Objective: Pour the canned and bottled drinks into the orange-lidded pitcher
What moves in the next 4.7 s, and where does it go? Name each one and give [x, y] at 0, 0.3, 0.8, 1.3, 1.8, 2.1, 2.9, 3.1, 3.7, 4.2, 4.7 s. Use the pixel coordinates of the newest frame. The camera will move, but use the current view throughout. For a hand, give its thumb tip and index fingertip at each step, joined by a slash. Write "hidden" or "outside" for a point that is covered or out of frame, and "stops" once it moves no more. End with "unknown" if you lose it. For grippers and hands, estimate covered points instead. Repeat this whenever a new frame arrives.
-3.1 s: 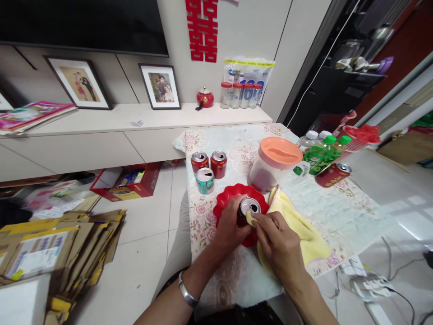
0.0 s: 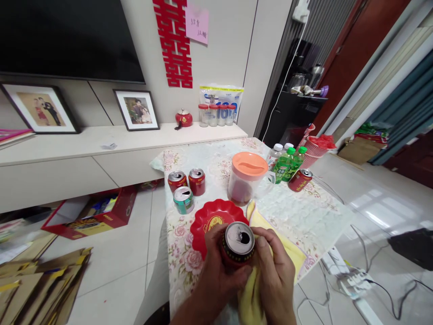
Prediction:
red can with dark rim: [237, 245] [248, 259] [242, 249] [240, 250] [244, 256] [247, 256] [246, 250] [242, 250] [250, 262] [244, 253] [244, 255]
yellow cloth: [265, 262] [268, 271] [263, 268] [262, 265] [268, 270] [263, 274] [261, 277] [260, 275] [264, 286] [260, 278] [260, 281]
left hand: [248, 265]/[226, 228] [255, 284]/[243, 236] [246, 270]/[236, 227] [253, 277]/[233, 228] [258, 288]/[240, 231] [257, 292]/[240, 227] [247, 271]/[238, 228] [254, 278]/[235, 228] [262, 303]/[245, 240] [250, 280]/[235, 227] [259, 289]/[239, 231]
right hand: [259, 235]/[248, 233] [262, 226]/[251, 226] [259, 230]/[250, 231] [265, 237]/[254, 232] [249, 230]/[242, 234] [269, 233]/[259, 230] [258, 229]/[251, 229] [258, 230]/[250, 231] [259, 225]/[250, 226] [255, 231]/[250, 231] [257, 227]/[251, 225]

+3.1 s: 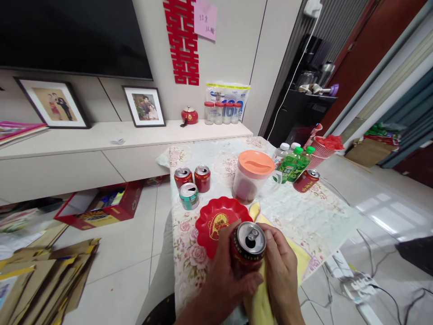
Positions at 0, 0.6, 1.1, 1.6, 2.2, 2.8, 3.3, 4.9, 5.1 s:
red can with dark rim: [248, 247] [255, 260] [250, 250] [250, 253] [241, 244] [247, 250] [249, 255] [243, 241] [242, 232]
yellow cloth: [265, 273] [269, 284] [265, 276] [266, 279] [264, 270] [268, 278] [268, 277] [274, 267] [273, 263]
left hand: [260, 275]/[241, 225] [268, 301]/[251, 238] [256, 277]/[241, 224] [264, 287]/[244, 229] [253, 265]/[236, 220] [254, 272]/[240, 223] [260, 284]/[245, 224] [264, 256]/[237, 215] [262, 247]/[236, 210]
right hand: [265, 229]/[255, 229] [265, 224]/[256, 225] [261, 229]/[255, 229] [264, 225]/[256, 224] [264, 235]/[262, 227] [252, 232]/[250, 235] [265, 230]/[256, 234] [249, 237]/[242, 235] [245, 246]/[238, 243]

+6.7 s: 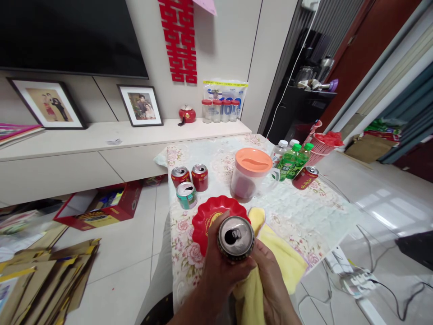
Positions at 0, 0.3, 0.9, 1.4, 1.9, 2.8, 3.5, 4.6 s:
red can with dark rim: [235, 240] [237, 243] [239, 243] [242, 249] [246, 251] [235, 242] [240, 246] [239, 244]
yellow cloth: [269, 262] [269, 263] [259, 263] [273, 264] [262, 272] [257, 272] [271, 265] [270, 266]
left hand: [256, 257]/[229, 217] [255, 258]/[226, 219] [258, 269]/[234, 222] [259, 279]/[235, 226] [259, 282]/[236, 230] [256, 269]/[235, 224] [256, 273]/[232, 229] [253, 267]/[230, 228]
right hand: [245, 240]/[239, 248] [252, 240]/[250, 247] [263, 243]/[259, 229] [249, 235]/[243, 239] [269, 237]/[258, 225] [262, 247]/[252, 232] [251, 232]/[242, 243] [254, 234]/[244, 242]

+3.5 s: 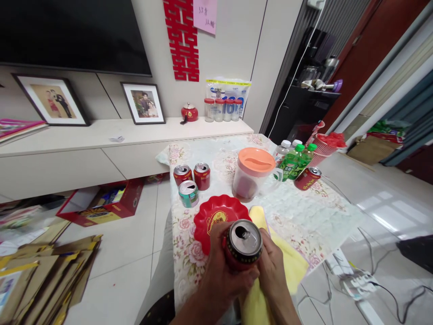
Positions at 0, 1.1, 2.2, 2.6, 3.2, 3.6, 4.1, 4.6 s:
yellow cloth: [273, 265] [273, 266] [263, 277] [267, 275] [276, 275] [272, 278] [266, 280] [262, 276]
left hand: [259, 273]/[235, 228] [256, 267]/[232, 227] [262, 271]/[240, 232] [255, 265]/[239, 232] [257, 261]/[238, 232] [256, 266]/[235, 232] [262, 274]/[242, 232] [256, 262]/[241, 225]
right hand: [254, 232]/[244, 243] [257, 234]/[246, 242] [267, 237]/[256, 236] [272, 246]/[258, 235] [290, 237]/[278, 242] [275, 238]/[267, 250] [262, 226]/[251, 239] [267, 233]/[254, 232]

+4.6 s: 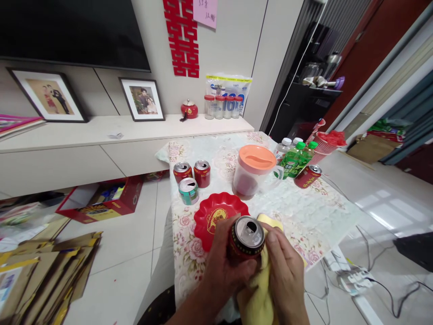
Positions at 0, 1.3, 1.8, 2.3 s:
red can with dark rim: [246, 241] [245, 252] [234, 230] [233, 236]
yellow cloth: [262, 273] [280, 267] [274, 264] hidden
left hand: [256, 259]/[242, 222] [261, 273]/[238, 232] [248, 248]/[221, 216] [247, 256]/[218, 224]
right hand: [268, 231]/[255, 230] [255, 231]/[248, 247] [246, 250]/[234, 255] unknown

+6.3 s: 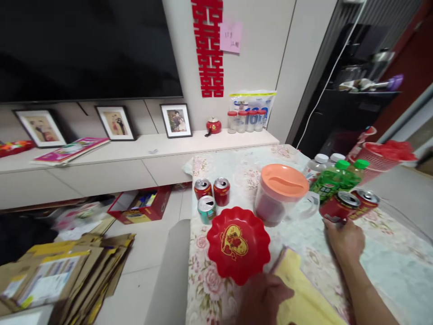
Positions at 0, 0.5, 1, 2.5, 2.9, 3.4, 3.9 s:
red soda can: [221, 191] [221, 191] [224, 193] [245, 228] [246, 222] [245, 225] [251, 225]
orange-lidded pitcher: [279, 196] [279, 196] [279, 196] [279, 196] [281, 196] [301, 200] [320, 225]
left hand: [285, 313]/[280, 281] [218, 195]/[222, 176] [227, 194]/[225, 185] [249, 239]/[247, 217] [251, 231]/[250, 209] [251, 236]/[248, 210] [253, 241]/[252, 212]
right hand: [327, 218]/[342, 225] [342, 235]/[353, 235] [342, 235]/[349, 232] [321, 219]/[317, 210] [312, 196]/[314, 212] [334, 203]/[362, 227] [361, 231]/[396, 249]

